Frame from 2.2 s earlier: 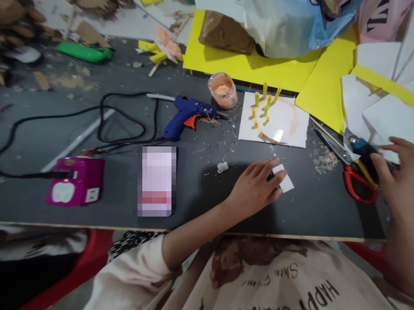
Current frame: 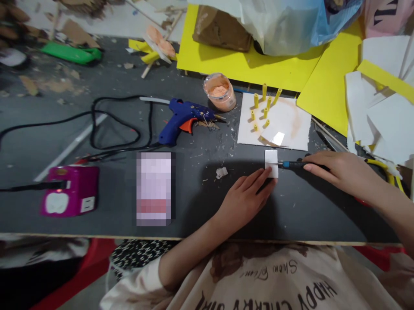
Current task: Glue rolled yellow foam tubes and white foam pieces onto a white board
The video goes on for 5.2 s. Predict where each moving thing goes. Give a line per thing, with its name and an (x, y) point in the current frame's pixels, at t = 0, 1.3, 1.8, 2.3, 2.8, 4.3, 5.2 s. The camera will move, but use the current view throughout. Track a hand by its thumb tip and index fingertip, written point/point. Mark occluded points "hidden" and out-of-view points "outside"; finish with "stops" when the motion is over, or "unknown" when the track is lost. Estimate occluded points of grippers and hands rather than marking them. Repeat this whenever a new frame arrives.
blue and black utility knife: (303, 167) (299, 163) (298, 162) (304, 163) (310, 165) (384, 155) (384, 155)
small white foam piece: (272, 163) (271, 163) (271, 163) (271, 162) (271, 162) (278, 163) (297, 161)
left hand: (265, 193)/(274, 182) (272, 200)/(275, 177) (273, 196)/(275, 174) (277, 194)/(276, 174) (276, 195)/(276, 175) (270, 196)/(276, 182) (193, 135)/(177, 123)
right hand: (304, 167)/(300, 165) (298, 166)/(313, 170) (297, 166)/(311, 170) (303, 166)/(318, 169) (313, 172)/(325, 170) (282, 165)/(282, 159) (303, 160)/(294, 160)

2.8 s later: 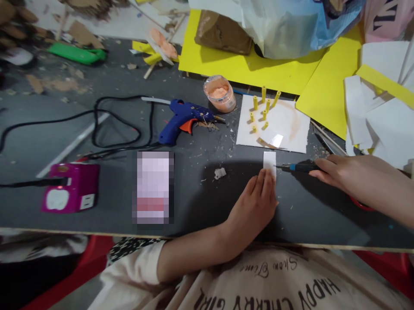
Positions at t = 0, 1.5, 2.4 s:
blue and black utility knife: (308, 168) (383, 160) (383, 160)
small white foam piece: (270, 164) (277, 165) (296, 163)
left hand: (273, 197)/(274, 176) (268, 198)/(274, 184) (193, 136)/(178, 123)
right hand: (311, 175)/(323, 173) (281, 167)/(281, 161) (301, 163)/(293, 162)

